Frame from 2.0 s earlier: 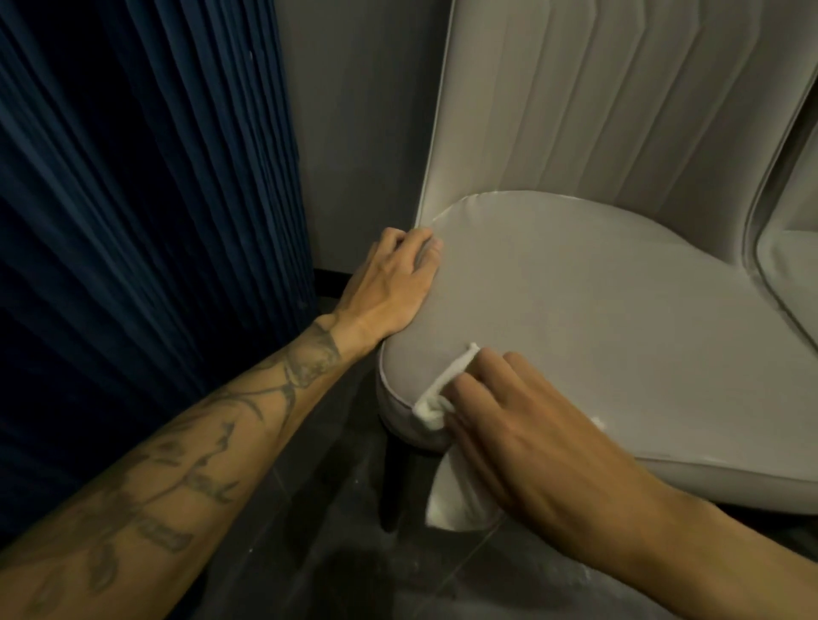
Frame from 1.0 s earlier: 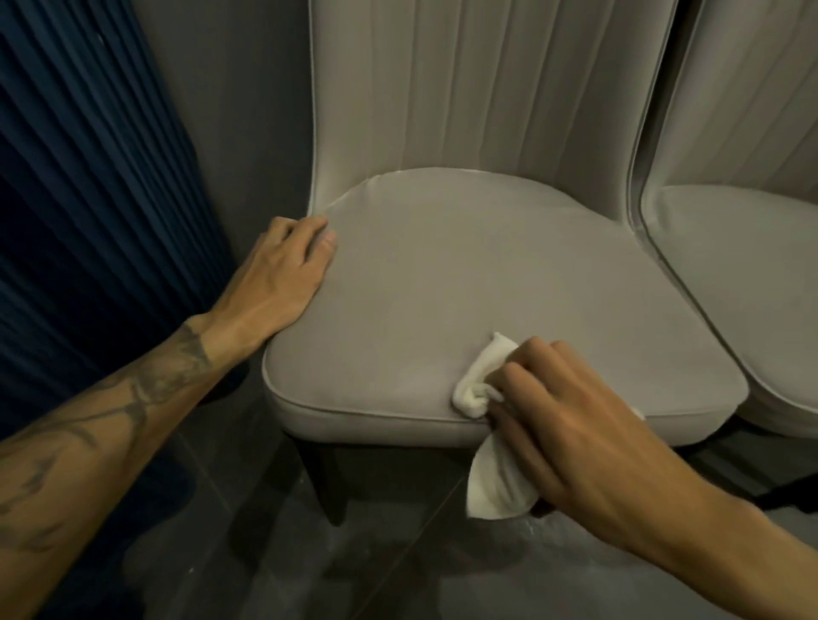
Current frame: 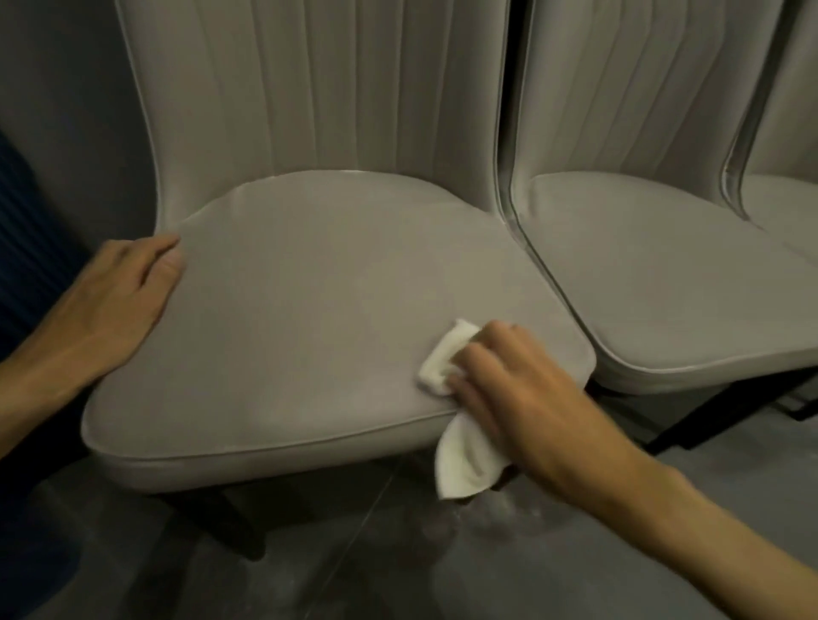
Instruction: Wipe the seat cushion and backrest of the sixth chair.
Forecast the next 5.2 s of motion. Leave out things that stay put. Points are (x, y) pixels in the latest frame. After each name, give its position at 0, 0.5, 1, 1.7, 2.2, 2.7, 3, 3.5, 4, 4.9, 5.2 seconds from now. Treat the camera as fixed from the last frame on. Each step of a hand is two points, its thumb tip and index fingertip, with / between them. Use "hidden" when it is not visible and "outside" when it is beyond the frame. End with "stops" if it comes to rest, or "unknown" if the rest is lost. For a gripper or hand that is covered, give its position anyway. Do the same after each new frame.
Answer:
white cleaning cloth: (460, 403) (415, 410) (112, 457) (323, 237) (299, 201) (329, 179) (342, 185) (317, 182) (334, 183) (335, 184) (328, 183)
left hand: (173, 248)/(172, 234) (171, 252)/(179, 238) (165, 253)/(181, 256) (177, 232)/(181, 234) (178, 221)/(184, 224) (180, 229)/(188, 248) (179, 228)/(184, 243) (181, 236)/(176, 226) (184, 245)/(176, 231) (172, 229)/(173, 224) (180, 235)/(174, 226)
right hand: (454, 376)/(468, 380) (405, 379)/(421, 383) (81, 439)/(129, 425) (326, 205)/(344, 210) (315, 184)/(320, 181) (327, 172)/(338, 170) (344, 163)/(351, 175) (324, 169)/(325, 181) (344, 179)/(340, 181) (347, 172)/(341, 171) (338, 165)/(335, 172)

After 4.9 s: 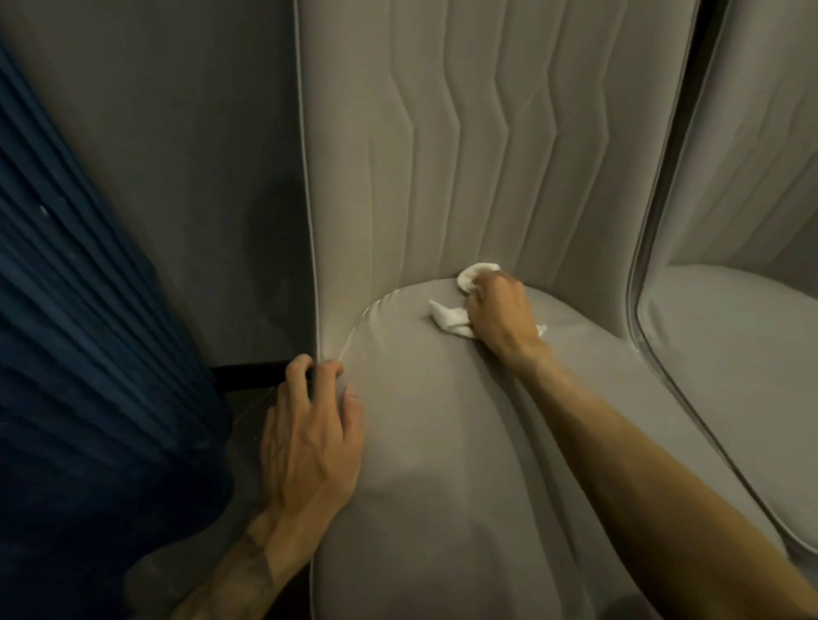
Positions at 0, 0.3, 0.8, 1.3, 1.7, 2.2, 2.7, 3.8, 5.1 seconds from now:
white cleaning cloth: (464, 306) (454, 301) (409, 312) (391, 314) (382, 328) (371, 364) (373, 362) (342, 414) (326, 530)
left hand: (343, 389)/(336, 375) (347, 391)/(336, 376) (351, 394)/(337, 377) (353, 391)/(339, 373) (343, 394)/(337, 374) (336, 399)/(338, 376) (329, 396)/(324, 373) (347, 293)/(351, 236) (348, 295)/(353, 234)
right hand: (481, 298)/(468, 291) (468, 288)/(459, 287) (422, 305)/(410, 301) (403, 301)/(394, 301) (387, 315)/(383, 320) (371, 356)/(361, 357) (375, 346)/(364, 342) (350, 398)/(332, 390) (323, 529)/(302, 526)

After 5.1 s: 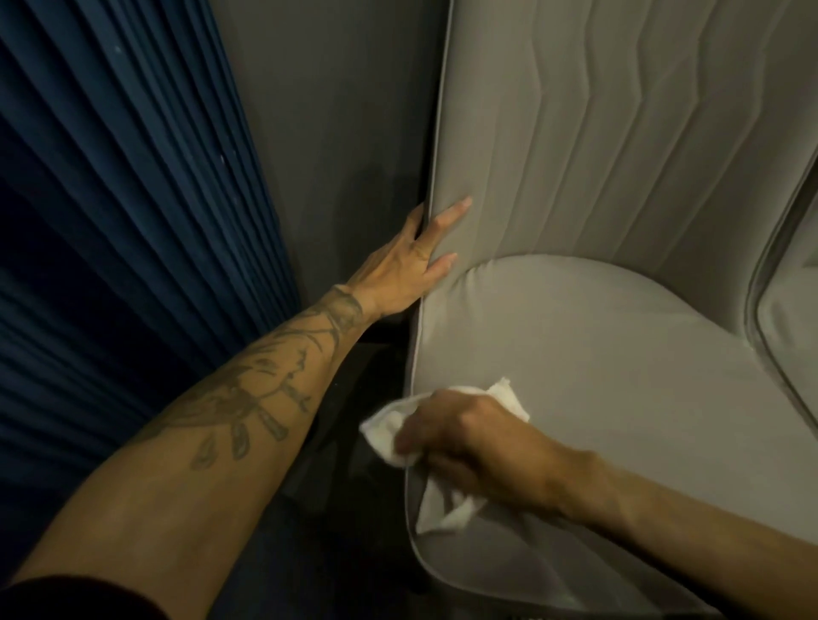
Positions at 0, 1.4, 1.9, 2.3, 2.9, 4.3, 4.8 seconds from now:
white cleaning cloth: (428, 447) outside outside outside outside (678, 155) (640, 231)
left hand: (457, 254)/(470, 196) outside outside outside outside outside outside
right hand: (426, 447)/(408, 441) outside outside outside outside (695, 154)/(710, 119) (663, 226)/(655, 202)

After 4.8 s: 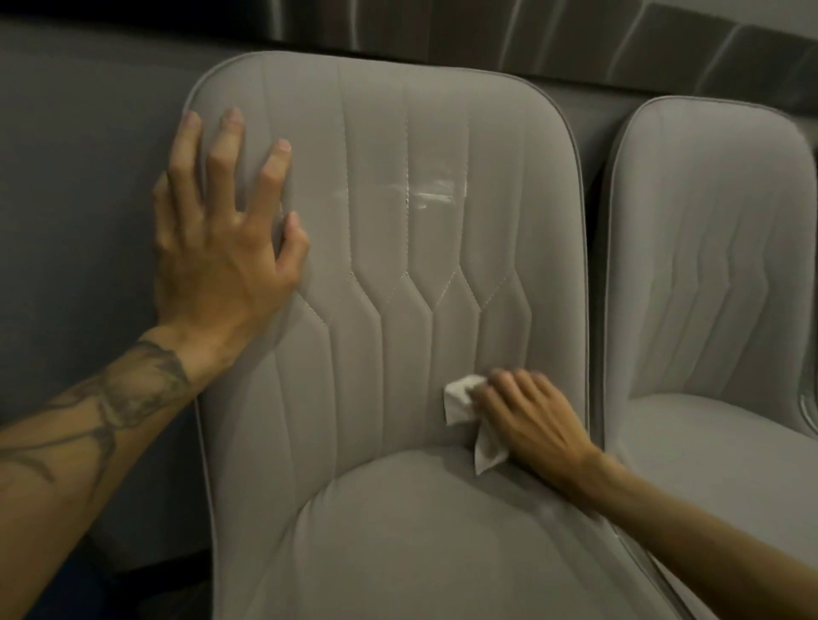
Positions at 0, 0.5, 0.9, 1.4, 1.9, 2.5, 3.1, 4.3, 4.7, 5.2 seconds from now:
white cleaning cloth: (476, 418) (464, 239) (463, 157) (446, 117) (425, 184) (419, 243) (406, 140) (422, 346) (414, 313) (380, 162)
right hand: (494, 409)/(480, 387) (486, 217)/(499, 211) (488, 134)/(502, 136) (466, 96)/(478, 98) (425, 188)/(434, 184) (414, 240)/(424, 235) (404, 126)/(414, 123) (423, 347)/(423, 337) (412, 312)/(413, 304) (380, 147)/(391, 143)

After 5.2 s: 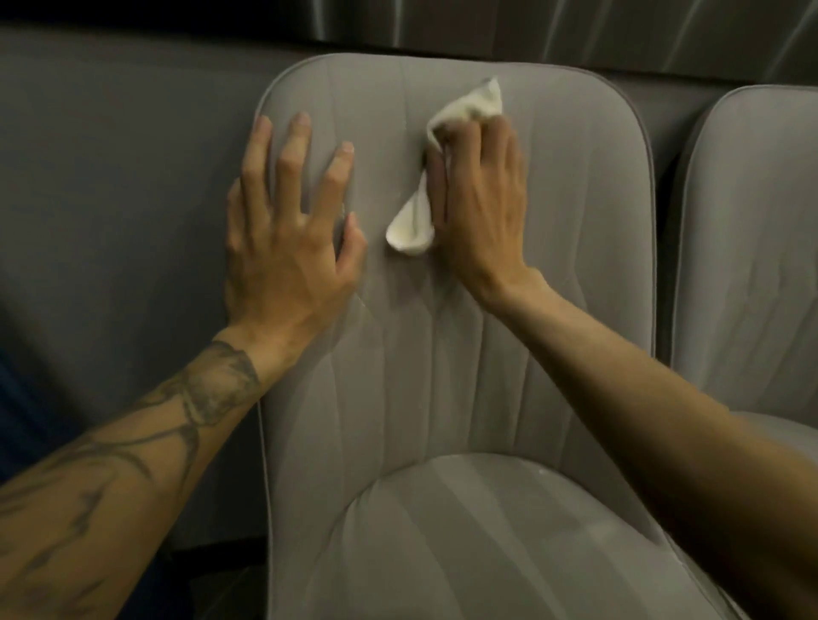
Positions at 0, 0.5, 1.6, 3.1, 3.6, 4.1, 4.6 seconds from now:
white cleaning cloth: (436, 164) (417, 135) (393, 401) (392, 247) (378, 113) (341, 150) (344, 162)
left hand: (340, 216)/(332, 145) (336, 209)/(337, 147) (328, 209)/(335, 146) (306, 225)/(273, 150) (285, 323)/(253, 258) stops
right hand: (437, 148)/(448, 144) (412, 122)/(425, 116) (396, 396)/(395, 393) (388, 235)/(396, 232) (380, 82)/(393, 81) (341, 127)/(350, 131) (348, 150)/(353, 150)

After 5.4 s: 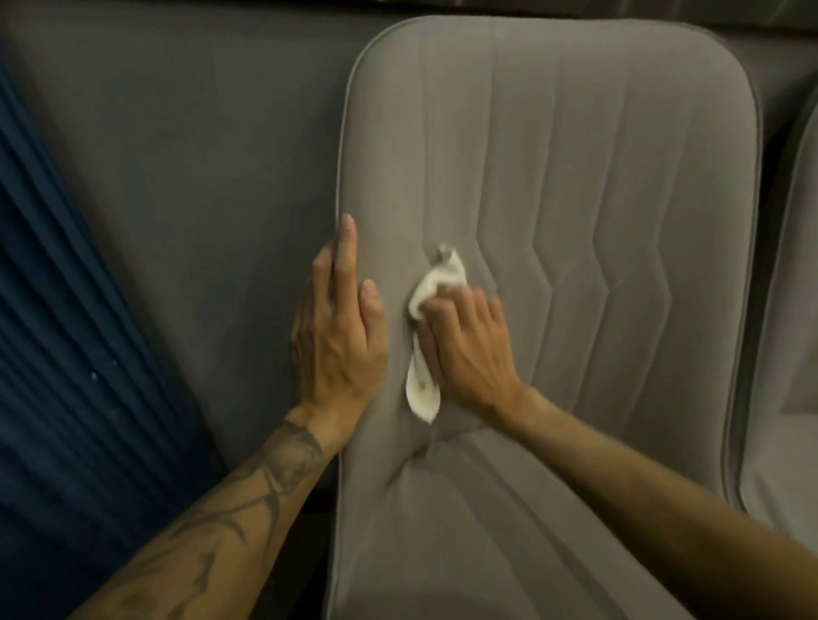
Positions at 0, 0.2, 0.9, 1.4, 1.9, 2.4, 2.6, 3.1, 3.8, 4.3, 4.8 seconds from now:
white cleaning cloth: (426, 327) (425, 317) (415, 455) (371, 136) (336, 207) (334, 226) (336, 138) (341, 258) (345, 523) (396, 598) (620, 538)
left hand: (367, 279)/(342, 218) (367, 281)/(340, 220) (362, 278)/(336, 218) (362, 304)/(337, 252) (366, 387)/(334, 321) (365, 417)/(333, 351) (360, 448)/(330, 383) (364, 506)/(331, 437) (349, 590)/(331, 521) (334, 597)/(333, 532) (402, 584)/(378, 537)
right hand: (422, 314)/(428, 312) (424, 311)/(430, 310) (418, 434)/(419, 444) (365, 100)/(377, 107) (310, 217)/(331, 208) (312, 223)/(332, 216) (313, 113)/(341, 119) (322, 247)/(342, 244) (321, 547)/(338, 539) (384, 583)/(401, 579) (639, 542)/(638, 528)

